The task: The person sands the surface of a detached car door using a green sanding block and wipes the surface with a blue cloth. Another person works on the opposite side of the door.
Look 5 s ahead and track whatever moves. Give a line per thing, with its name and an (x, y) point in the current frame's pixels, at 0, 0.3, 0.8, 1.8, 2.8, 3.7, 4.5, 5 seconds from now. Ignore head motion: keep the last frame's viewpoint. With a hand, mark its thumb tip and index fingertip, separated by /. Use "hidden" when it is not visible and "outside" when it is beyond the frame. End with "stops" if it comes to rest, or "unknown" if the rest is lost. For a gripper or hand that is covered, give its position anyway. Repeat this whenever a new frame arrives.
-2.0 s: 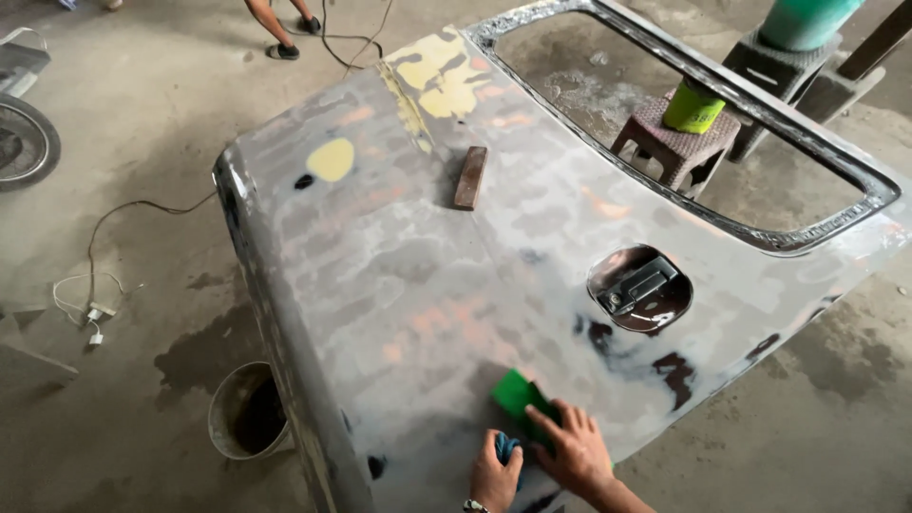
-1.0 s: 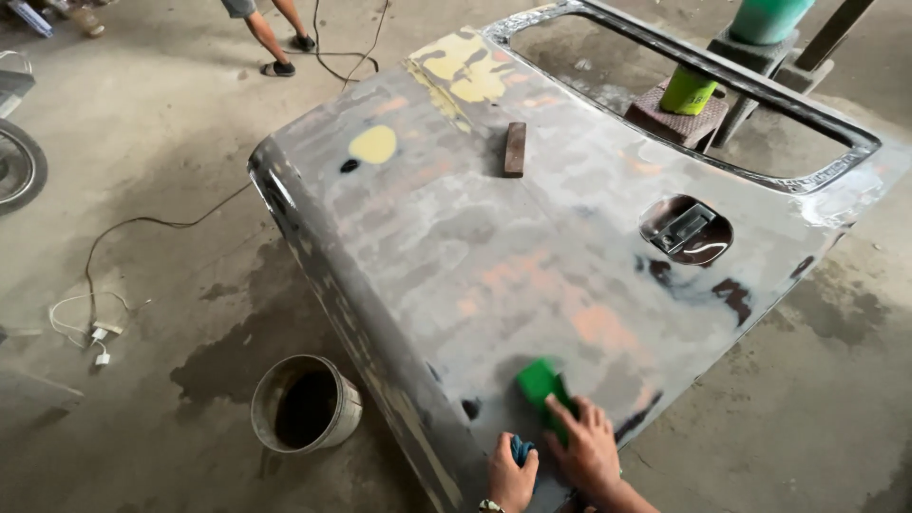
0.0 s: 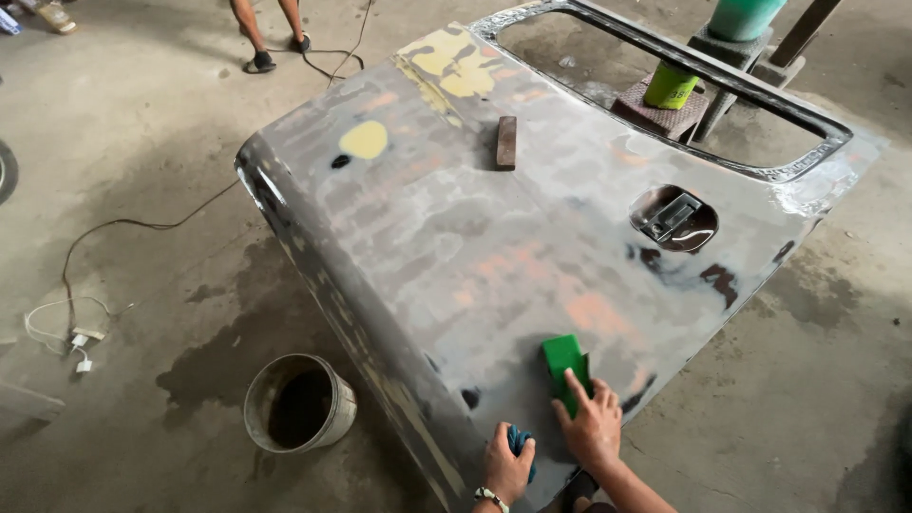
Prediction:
green sanding block with sandpaper: (569, 373) (556, 379) (521, 400) (546, 383) (550, 369) (510, 423) (486, 406) (461, 418)
blue cloth: (519, 442) (520, 441) (515, 438) (512, 442) (510, 448) (500, 464) (478, 477) (438, 450)
left hand: (532, 442)/(514, 431) (533, 440)/(515, 431) (531, 437)/(515, 429) (527, 437)/(510, 432) (523, 445)/(506, 438) (509, 461)/(493, 451) (487, 476)/(472, 463) (445, 453)/(435, 440)
right hand: (557, 404)/(569, 369) (548, 412)/(559, 377) (532, 442)/(523, 400) (541, 425)/(547, 380) (547, 408)/(553, 370) (532, 472)/(513, 424) (495, 451)/(489, 411) (462, 466)/(461, 421)

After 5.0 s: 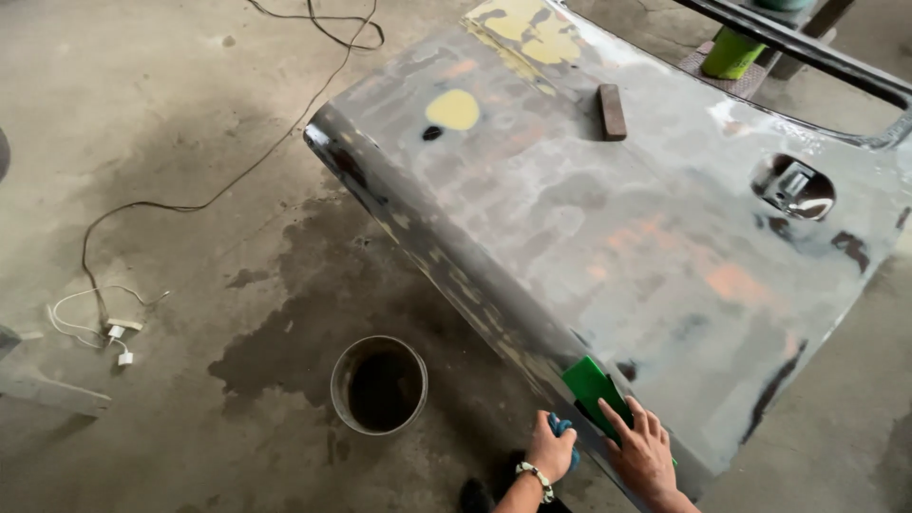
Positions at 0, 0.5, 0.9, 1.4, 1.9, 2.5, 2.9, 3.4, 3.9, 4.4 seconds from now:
green sanding block with sandpaper: (598, 395) (526, 320) (450, 252) (403, 203) (362, 162) (339, 127) (369, 166) (345, 147) (366, 165) (347, 147)
blue cloth: (561, 427) (534, 367) (462, 289) (414, 242) (375, 210) (354, 168) (379, 201) (357, 191) (380, 219) (357, 193)
left hand: (572, 430)/(555, 418) (543, 371)/(531, 362) (467, 288)/(459, 277) (419, 240)/(412, 237) (381, 202)/(377, 204) (359, 165)/(356, 168) (382, 197)/(378, 201) (361, 184)/(359, 191) (384, 214)/(377, 217) (361, 187)/(359, 191)
right hand: (606, 442)/(602, 398) (538, 359)/(528, 321) (465, 283)/(451, 254) (417, 229)/(403, 203) (373, 183)/(363, 161) (350, 146)/(340, 127) (381, 188)/(368, 165) (354, 170)/(347, 148) (373, 188)/(367, 164) (351, 169)/(346, 145)

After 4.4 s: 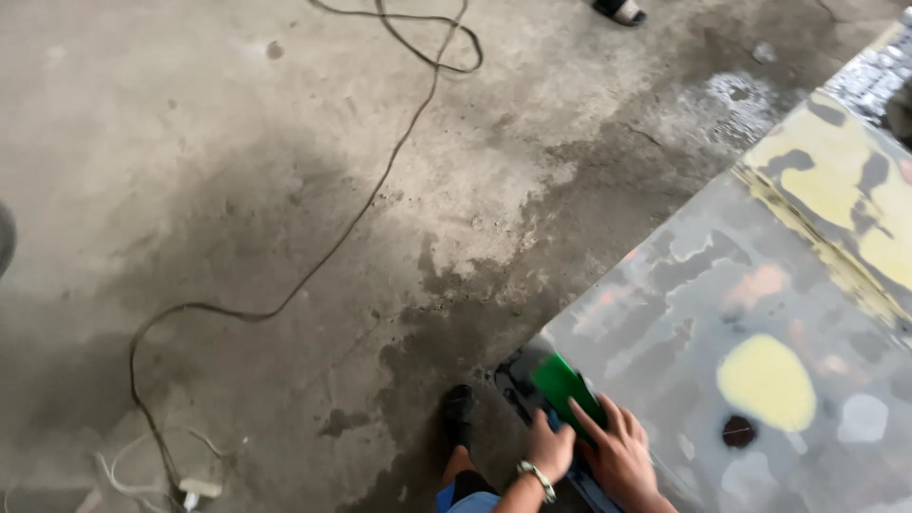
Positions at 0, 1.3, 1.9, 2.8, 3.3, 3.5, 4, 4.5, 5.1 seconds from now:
green sanding block with sandpaper: (569, 393) (587, 357) (639, 282) (629, 313) (622, 334) (643, 316) (645, 324) (652, 337) (666, 320)
blue cloth: (554, 423) (557, 383) (588, 338) (584, 330) (583, 338) (585, 335) (583, 337) (582, 340) (601, 340)
left hand: (567, 425)/(551, 408) (572, 385)/(560, 373) (599, 342)/(592, 325) (598, 337)/(591, 324) (598, 342)/(590, 332) (599, 345)/(591, 334) (598, 343)/(589, 334) (597, 347)/(586, 337) (614, 346)/(605, 332)
right hand: (582, 442)/(574, 404) (579, 397)/(592, 363) (618, 304)/(645, 280) (600, 335)/(632, 315) (591, 355)/(622, 339) (615, 336)/(645, 320) (613, 342)/(646, 328) (619, 350)/(656, 341) (632, 335)/(668, 323)

